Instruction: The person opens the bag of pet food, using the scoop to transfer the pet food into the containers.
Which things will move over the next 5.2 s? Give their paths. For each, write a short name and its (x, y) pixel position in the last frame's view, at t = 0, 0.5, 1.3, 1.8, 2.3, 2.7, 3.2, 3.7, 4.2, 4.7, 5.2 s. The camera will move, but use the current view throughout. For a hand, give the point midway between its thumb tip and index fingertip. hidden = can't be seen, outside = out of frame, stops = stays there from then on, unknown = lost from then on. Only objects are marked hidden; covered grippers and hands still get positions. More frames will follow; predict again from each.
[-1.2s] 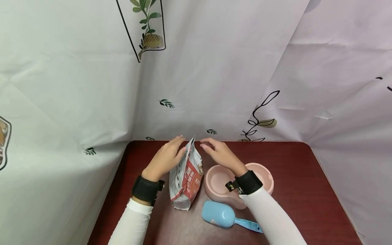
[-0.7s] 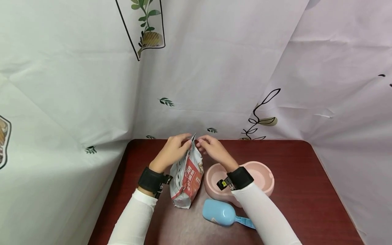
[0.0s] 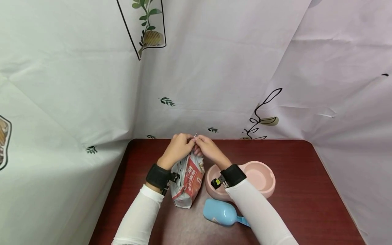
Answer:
left hand: (196, 139) (197, 141) (195, 142) (192, 142) (192, 142) (192, 148) (190, 149) (191, 144) (190, 147) (188, 147) (187, 147)
right hand: (194, 143) (194, 141) (194, 143) (193, 144) (194, 143) (195, 145) (192, 147) (193, 148) (192, 150) (192, 153) unknown

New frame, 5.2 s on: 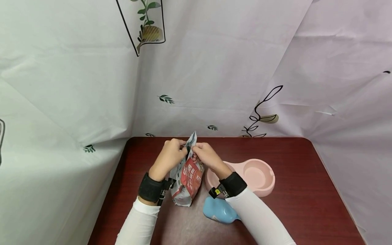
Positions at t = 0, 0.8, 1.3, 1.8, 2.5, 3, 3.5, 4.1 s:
red and white pet food bag: (187, 174) (188, 173) (188, 172) (189, 173) (190, 173) (191, 173) (191, 174) (182, 162)
left hand: (187, 146) (185, 148) (183, 149) (185, 149) (178, 150) (180, 150) (184, 149) (175, 141)

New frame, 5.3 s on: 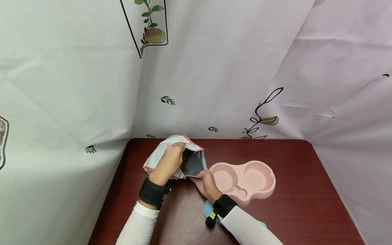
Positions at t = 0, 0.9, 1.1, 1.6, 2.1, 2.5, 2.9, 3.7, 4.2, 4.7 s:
light blue plastic scoop: (227, 214) (227, 214) (227, 214) (227, 214) (227, 214) (229, 214) (229, 214) (228, 211) (227, 207) (226, 205)
right hand: (196, 170) (225, 161) (237, 167) (256, 190) (248, 216) (244, 223) (242, 221) (240, 221) (238, 216) (240, 212)

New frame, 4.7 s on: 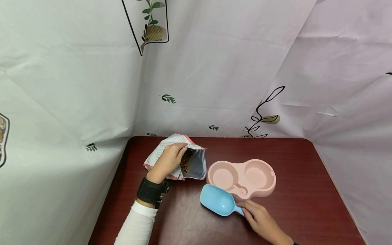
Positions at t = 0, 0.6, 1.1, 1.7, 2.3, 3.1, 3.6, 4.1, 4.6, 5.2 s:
light blue plastic scoop: (226, 204) (224, 181) (214, 171) (206, 166) (200, 165) (197, 164) (196, 165) (195, 166) (197, 164) (200, 167)
right hand: (241, 210) (238, 191) (224, 178) (213, 170) (207, 168) (202, 170) (197, 170) (196, 169) (201, 170) (208, 176)

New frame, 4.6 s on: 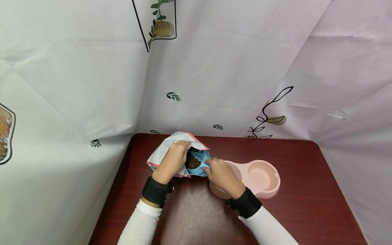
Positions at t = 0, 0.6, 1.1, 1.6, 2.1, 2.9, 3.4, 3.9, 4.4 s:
light blue plastic scoop: (201, 164) (204, 167) (207, 166) (237, 170) (247, 179) (250, 177) (253, 170) (252, 169) (236, 166)
right hand: (205, 169) (212, 176) (218, 173) (251, 177) (260, 184) (261, 182) (269, 176) (268, 175) (249, 174)

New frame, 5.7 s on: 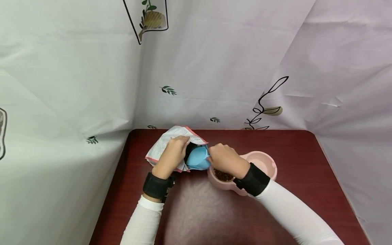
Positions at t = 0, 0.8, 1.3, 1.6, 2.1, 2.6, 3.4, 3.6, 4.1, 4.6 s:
light blue plastic scoop: (203, 158) (198, 157) (195, 156) (195, 156) (198, 158) (200, 160) (222, 163) (235, 167) (269, 170) (278, 172)
right hand: (210, 161) (201, 161) (196, 160) (196, 160) (204, 163) (207, 165) (236, 172) (251, 176) (285, 180) (292, 178)

